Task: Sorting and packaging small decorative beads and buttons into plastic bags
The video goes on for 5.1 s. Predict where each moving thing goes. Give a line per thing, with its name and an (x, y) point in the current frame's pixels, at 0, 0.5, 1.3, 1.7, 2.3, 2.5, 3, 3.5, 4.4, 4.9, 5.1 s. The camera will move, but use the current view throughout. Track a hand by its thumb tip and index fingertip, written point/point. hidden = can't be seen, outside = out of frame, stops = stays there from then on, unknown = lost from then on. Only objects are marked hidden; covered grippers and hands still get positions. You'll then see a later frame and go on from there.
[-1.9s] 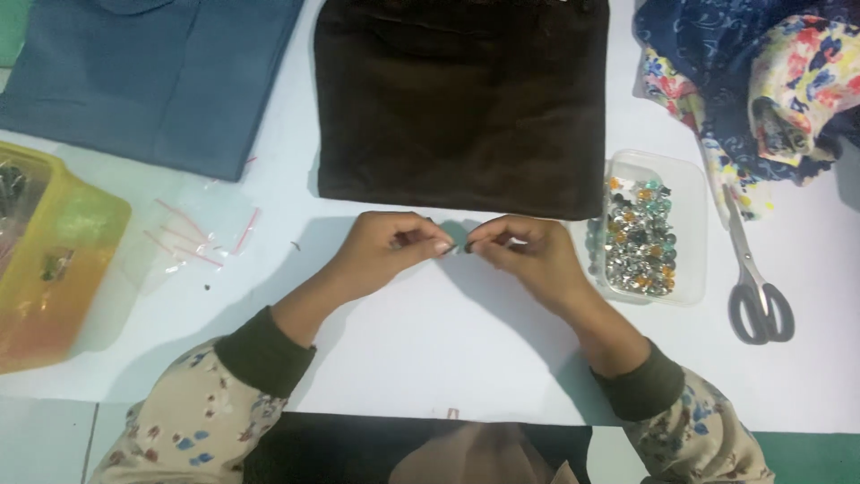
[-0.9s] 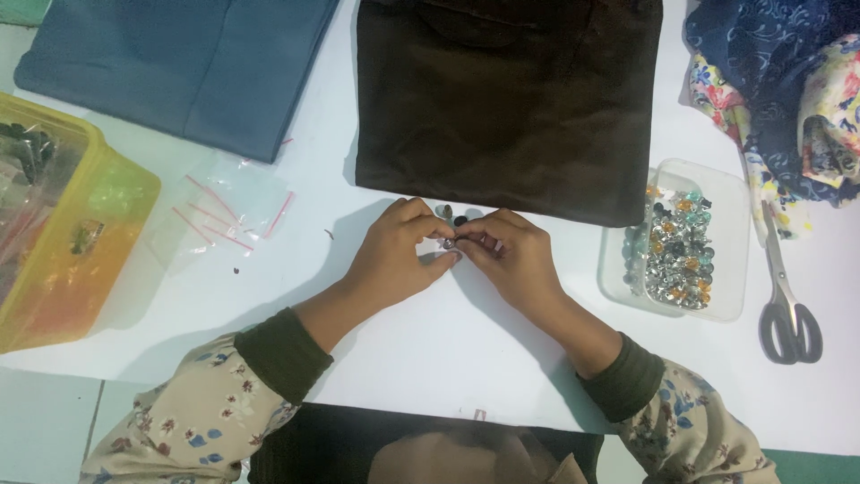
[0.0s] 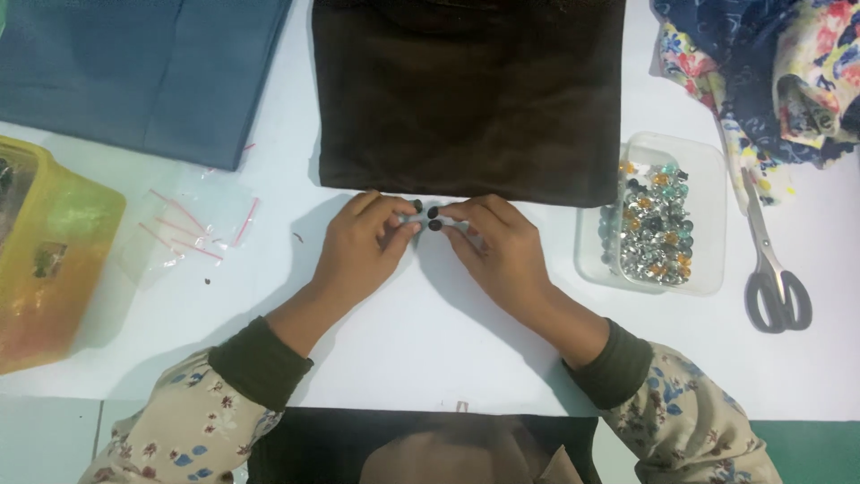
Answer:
dark round button: hidden hidden hidden hidden (513, 230) (437, 239) (420, 237) stops
dark round button: hidden hidden hidden hidden (527, 228) (474, 240) (433, 236) stops
left hand: (411, 228)/(411, 219) (562, 249)/(568, 244) (626, 215)/(632, 235) (652, 214)/(664, 217) (510, 231)/(519, 224) (432, 237)/(440, 233) (406, 241)/(407, 232) (409, 238)/(403, 227) (631, 261)/(641, 267) (633, 237)/(640, 252) (635, 235)/(644, 244)
right hand: (453, 224)/(445, 211) (676, 193)/(674, 177) (679, 229)/(670, 230) (693, 213)/(681, 206) (541, 234)/(544, 224) (483, 239)/(484, 238) (441, 236)/(444, 235) (451, 239)/(454, 239) (689, 265)/(678, 258) (679, 254)/(694, 260) (671, 254)/(675, 245)

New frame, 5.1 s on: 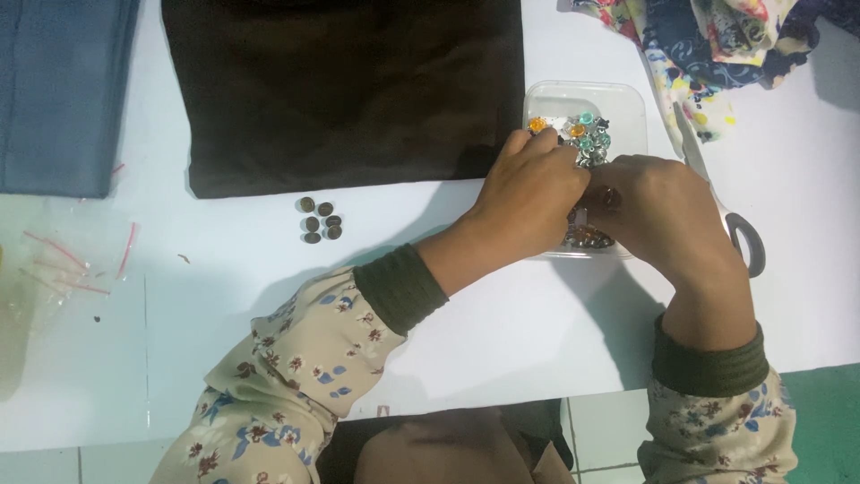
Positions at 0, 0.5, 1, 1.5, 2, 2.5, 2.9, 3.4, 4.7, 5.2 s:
small clear zip bag: hidden hidden hidden hidden hidden hidden hidden hidden outside (34, 308)
dark round button: hidden hidden hidden (379, 212) (321, 254) (308, 249) stops
dark round button: hidden hidden (621, 154) (436, 233) (334, 249) (326, 244) stops
left hand: (548, 196)/(559, 205) (557, 196)/(565, 212) (585, 188)/(587, 184) (366, 214)/(364, 215) (299, 254)/(294, 253) (282, 252)/(272, 255) (213, 259)/(198, 262) (33, 315)/outside outside (13, 286)/(0, 276)
right hand: (592, 212)/(596, 201) (619, 165)/(612, 141) (623, 165)/(631, 146) (437, 244)/(432, 234) (332, 256)/(321, 258) (314, 256)/(309, 260) (287, 253)/(294, 254) (94, 327)/(76, 326) outside (26, 269)/(5, 252)

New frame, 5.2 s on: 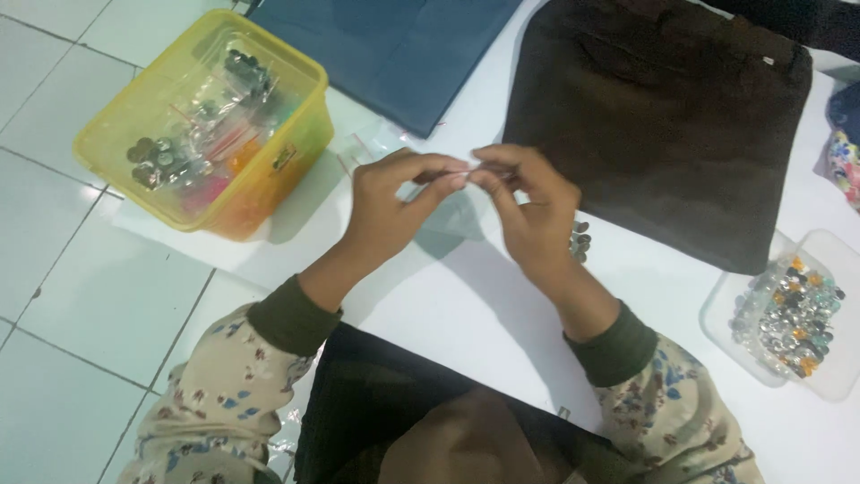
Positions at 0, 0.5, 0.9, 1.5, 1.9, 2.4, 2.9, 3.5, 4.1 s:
small clear zip bag: (460, 196) (594, 179) (569, 204) (557, 227) (560, 229) (565, 231) (567, 218) (548, 200) (555, 208)
left hand: (464, 176)/(463, 166) (597, 170)/(588, 165) (589, 197)/(565, 187) (593, 227)/(599, 195) (589, 224)/(598, 187) (586, 225)/(612, 192) (585, 226)/(608, 190) (565, 211)/(585, 174) (569, 232)/(588, 185)
right hand: (475, 170)/(479, 153) (614, 166)/(632, 141) (590, 195)/(599, 181) (593, 222)/(596, 218) (589, 224)/(594, 220) (589, 215)/(593, 211) (585, 219)/(590, 211) (615, 188)/(633, 182) (571, 256)/(571, 245)

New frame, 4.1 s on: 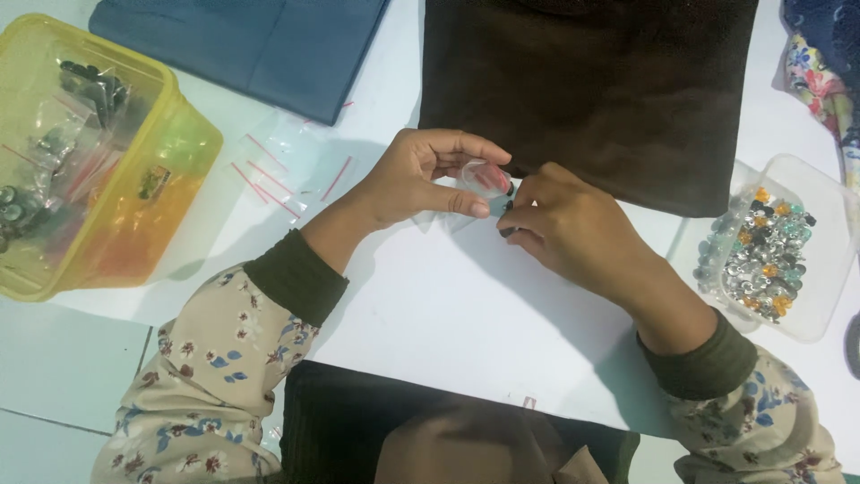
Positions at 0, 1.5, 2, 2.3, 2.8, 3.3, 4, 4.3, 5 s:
small clear zip bag: (473, 194) (476, 193) (477, 192) (495, 209) (484, 195) (481, 193) (492, 200) (485, 192) (486, 193)
dark round button: hidden (525, 229) (531, 225) (529, 189) hidden hidden hidden hidden hidden
left hand: (492, 219)/(507, 159) (498, 216)/(508, 156) (501, 215)/(511, 154) (511, 236)/(529, 175) (505, 216)/(519, 162) (506, 212)/(517, 154) (510, 221)/(523, 164) (509, 215)/(516, 156) (510, 214)/(519, 154)
right hand: (511, 237)/(508, 226) (541, 225)/(535, 220) (542, 229)/(533, 222) (529, 204)/(537, 186) (536, 198)/(536, 195) (539, 233)/(537, 228) (545, 177)/(547, 163) (544, 208)/(534, 196) (544, 224)/(549, 205)

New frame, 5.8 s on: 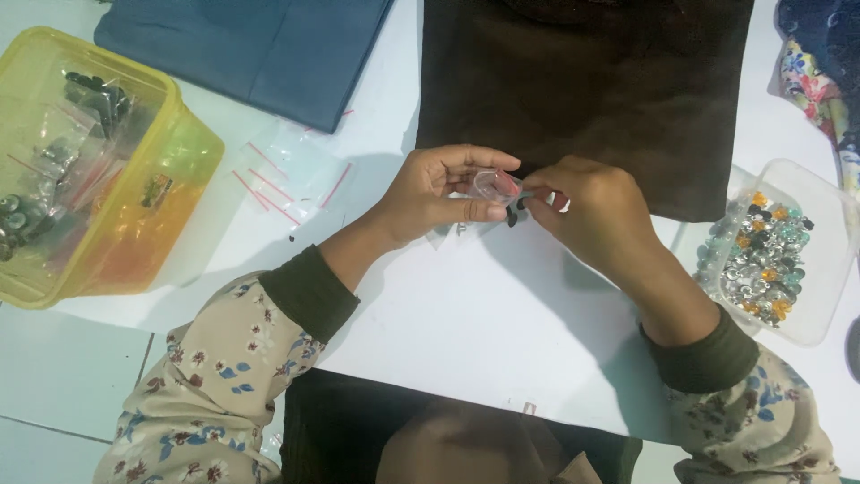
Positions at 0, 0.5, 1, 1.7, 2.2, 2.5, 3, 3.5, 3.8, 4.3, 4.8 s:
small clear zip bag: (482, 198) (481, 191) (487, 195) (477, 180) (492, 205) (475, 175) (470, 168) (495, 199) (476, 168) (465, 156) (500, 193)
dark round button: (521, 203) (532, 184) hidden hidden hidden hidden hidden hidden hidden hidden hidden
dark round button: (512, 221) (512, 221) (512, 221) (512, 221) (512, 221) (512, 221) (509, 215) (508, 193) hidden hidden hidden
left hand: (509, 216)/(518, 162) (505, 210)/(511, 156) (511, 214)/(516, 154) (501, 194)/(500, 141) (523, 231)/(525, 168) (500, 185)/(496, 133) (498, 176)/(488, 122) (530, 226)/(526, 164) (505, 183)/(495, 127) (493, 163)/(478, 112) (521, 219)/(519, 154)
right hand: (535, 200)/(530, 185) (544, 184)/(543, 172) (533, 180)/(541, 166) (524, 223)/(529, 209) (510, 203)/(522, 176) (529, 173)/(535, 166) (515, 220)/(508, 214) (520, 197)/(517, 185) (522, 182)/(521, 166) (513, 200)/(507, 193) (545, 183)/(509, 171)

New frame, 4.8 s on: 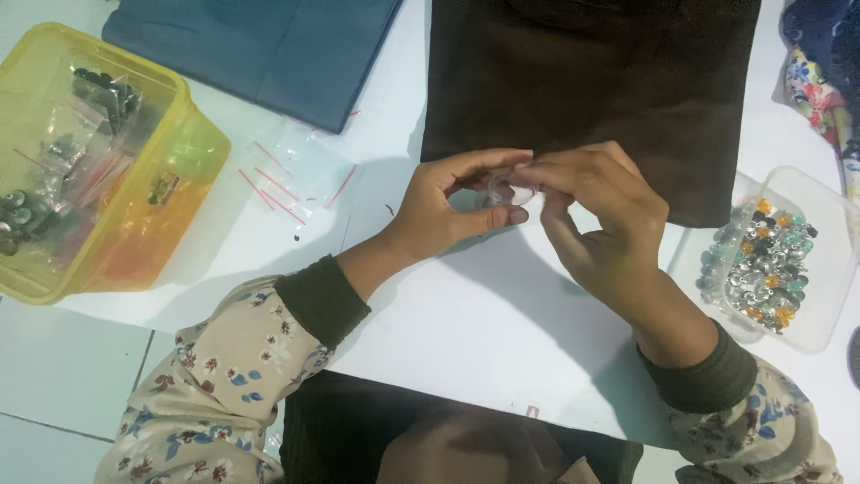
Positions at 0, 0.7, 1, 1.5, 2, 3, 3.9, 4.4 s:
small clear zip bag: (504, 194) (504, 189) (494, 193) (486, 193) (406, 162) (9, 160) hidden hidden
left hand: (524, 220)/(523, 155) (515, 211)/(528, 138) (503, 190)/(527, 163) (478, 176)/(496, 164) (381, 148)/(398, 142) outside outside (487, 197)/(503, 190)
right hand: (548, 184)/(514, 172) (525, 185)/(533, 178) (521, 184)/(528, 170) (491, 182)/(493, 167) (427, 158)/(429, 141) (52, 124)/(26, 124) (67, 87)/(2, 71) (518, 167)/(512, 134)

